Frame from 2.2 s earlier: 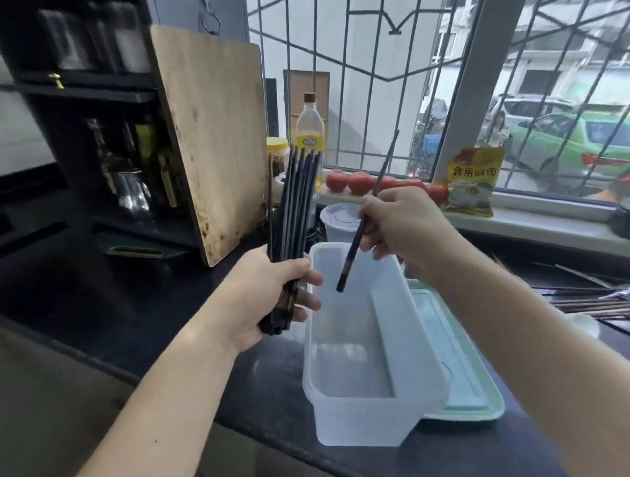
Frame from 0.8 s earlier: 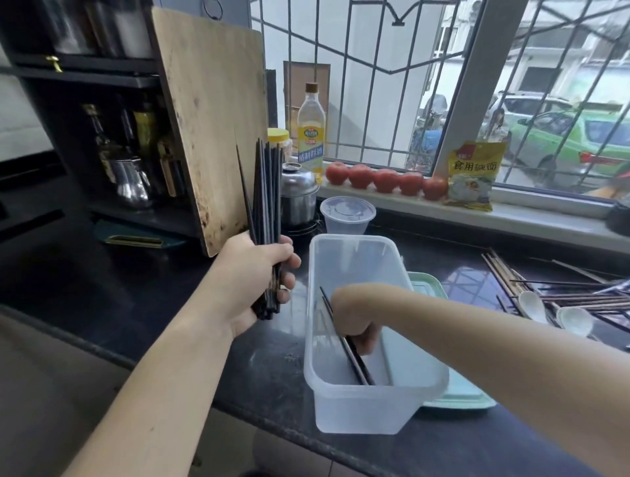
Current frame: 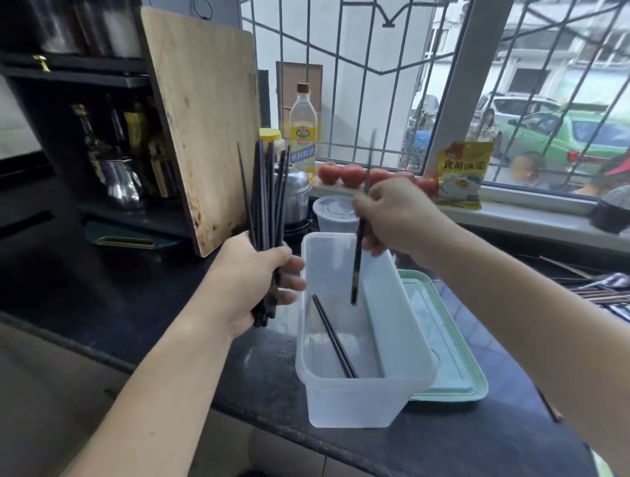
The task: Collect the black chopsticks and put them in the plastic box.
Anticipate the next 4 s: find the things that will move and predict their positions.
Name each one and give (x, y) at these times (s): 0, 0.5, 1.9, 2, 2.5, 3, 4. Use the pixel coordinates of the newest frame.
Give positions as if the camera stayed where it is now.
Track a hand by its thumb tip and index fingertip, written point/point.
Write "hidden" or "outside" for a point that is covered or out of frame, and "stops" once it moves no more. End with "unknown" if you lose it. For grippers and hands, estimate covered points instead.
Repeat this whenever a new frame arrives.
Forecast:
bundle of black chopsticks: (266, 234) (268, 246) (296, 239) (289, 239) (242, 239) (281, 242) (285, 235)
black chopstick: (362, 218) (335, 336) hidden hidden hidden hidden hidden
black chopstick: hidden hidden (331, 217) (320, 223) (344, 323) hidden hidden
left hand: (288, 247)/(287, 245) (288, 256)/(288, 259) (322, 245)/(328, 243) (315, 247)/(324, 245) (272, 246)/(269, 247) (310, 249)/(320, 254) (313, 238)/(320, 239)
right hand: (355, 201)/(355, 223) (335, 289)/(346, 302) (320, 245)/(309, 246) (318, 243)/(311, 244) (344, 314)/(346, 331) (314, 224)/(312, 239) (315, 218)/(311, 234)

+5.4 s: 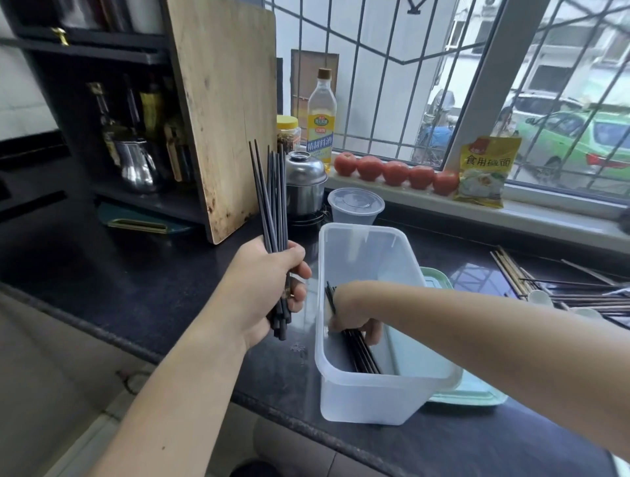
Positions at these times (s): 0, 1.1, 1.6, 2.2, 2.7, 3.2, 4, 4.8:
bundle of black chopsticks: (276, 239) (298, 240) (283, 228) (303, 239) (264, 237) (315, 250) (285, 248) (288, 245)
left hand: (301, 248)/(296, 249) (313, 243)/(322, 245) (301, 237)/(304, 241) (320, 240)/(333, 238) (284, 237)/(291, 239) (333, 249)/(345, 251) (294, 246)/(306, 252) (303, 243)/(313, 251)
right hand: (331, 325)/(353, 327) (351, 223)/(353, 238) (373, 203)/(375, 228) (333, 203)/(328, 226) (362, 281)/(375, 298) (340, 221)/(331, 243) (360, 300)/(371, 317) (393, 186)/(390, 200)

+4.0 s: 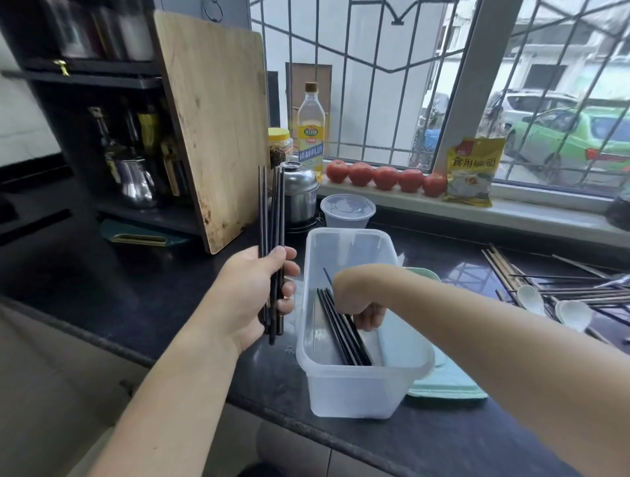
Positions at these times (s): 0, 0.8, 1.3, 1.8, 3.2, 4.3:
bundle of black chopsticks: (273, 254) (274, 250) (272, 263) (285, 250) (276, 243) (275, 249)
bunch of light wooden chopsticks: hidden hidden hidden hidden (262, 262) (295, 249)
left hand: (281, 251)/(292, 257) (288, 248)/(298, 255) (284, 266)/(296, 261) (300, 244)/(314, 249) (285, 246)/(302, 256) (283, 249)/(303, 262)
right hand: (350, 301)/(361, 317) (370, 191)/(368, 204) (341, 282)/(346, 292) (382, 177)/(372, 192) (342, 303)/(357, 315) (350, 313)/(359, 332)

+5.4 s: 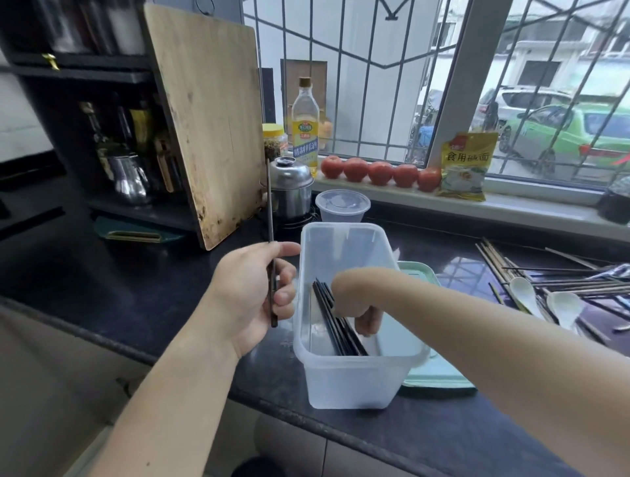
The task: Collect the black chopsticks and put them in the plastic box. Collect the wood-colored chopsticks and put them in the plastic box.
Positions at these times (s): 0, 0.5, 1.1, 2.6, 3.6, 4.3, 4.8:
bundle of black chopsticks: (272, 244) (315, 230) (341, 320) hidden hidden hidden hidden
bunch of light wooden chopsticks: (274, 239) (281, 218) (310, 241) hidden hidden hidden (550, 307)
left hand: (279, 246)/(299, 250) (330, 234)/(337, 240) (301, 284)/(311, 249) (525, 342)/(516, 357) (558, 325)/(589, 337) (531, 315)/(553, 319) (557, 323)/(581, 337)
right hand: (344, 306)/(358, 321) (327, 252)/(322, 275) (353, 313)/(363, 314) outside (610, 366)/(613, 384) outside outside

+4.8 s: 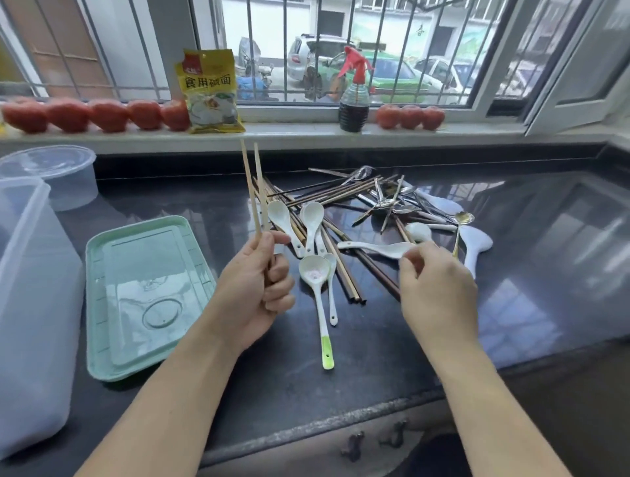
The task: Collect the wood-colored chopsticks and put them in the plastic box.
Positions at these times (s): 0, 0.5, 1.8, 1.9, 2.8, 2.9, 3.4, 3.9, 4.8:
bunch of light wooden chopsticks: (260, 221) (269, 237) (290, 174) (288, 196) (246, 226) (243, 224) (242, 217) (244, 220) (247, 212)
left hand: (272, 235)/(291, 241) (278, 247)/(296, 247) (243, 237)/(234, 205) (243, 236)/(243, 211) (251, 212)/(257, 226) (248, 211)/(256, 226) (245, 211)/(259, 223) (250, 210)/(262, 223) (257, 207)/(269, 209)
right hand: (409, 256)/(406, 260) (442, 298)/(447, 306) (299, 210)/(299, 224) (295, 228)/(299, 242) (335, 249)/(348, 251) (334, 247)/(345, 249) (334, 245)/(350, 249) (337, 242)/(348, 243) (357, 207)/(357, 217)

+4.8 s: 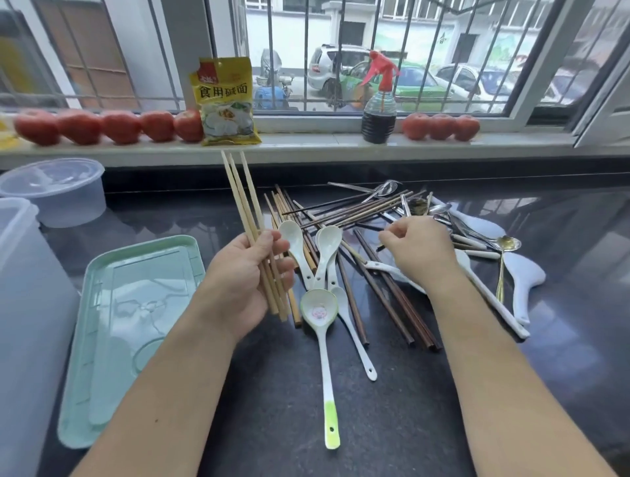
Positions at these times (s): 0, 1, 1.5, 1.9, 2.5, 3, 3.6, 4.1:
bunch of light wooden chopsticks: (258, 238) (217, 250) (212, 256) (226, 257) (228, 192) (213, 191) (232, 239) (224, 241)
white ceramic soup spoon: (296, 248) (287, 236) (361, 232) (353, 234) stops
white ceramic soup spoon: (326, 250) (324, 238) (380, 231) (386, 238) stops
left hand: (270, 233)/(283, 235) (223, 237)/(234, 234) (218, 252)/(225, 241) (232, 250)/(242, 242) (247, 222)/(257, 211) (244, 231)/(255, 229) (249, 249)/(258, 248) (244, 248)/(253, 245)
right hand: (384, 231)/(384, 242) (260, 259)/(250, 262) (364, 248)/(366, 269) (351, 258)/(324, 250) (329, 244)/(308, 244) (405, 239)/(393, 240) (378, 282)/(368, 254) (367, 260)/(339, 254)

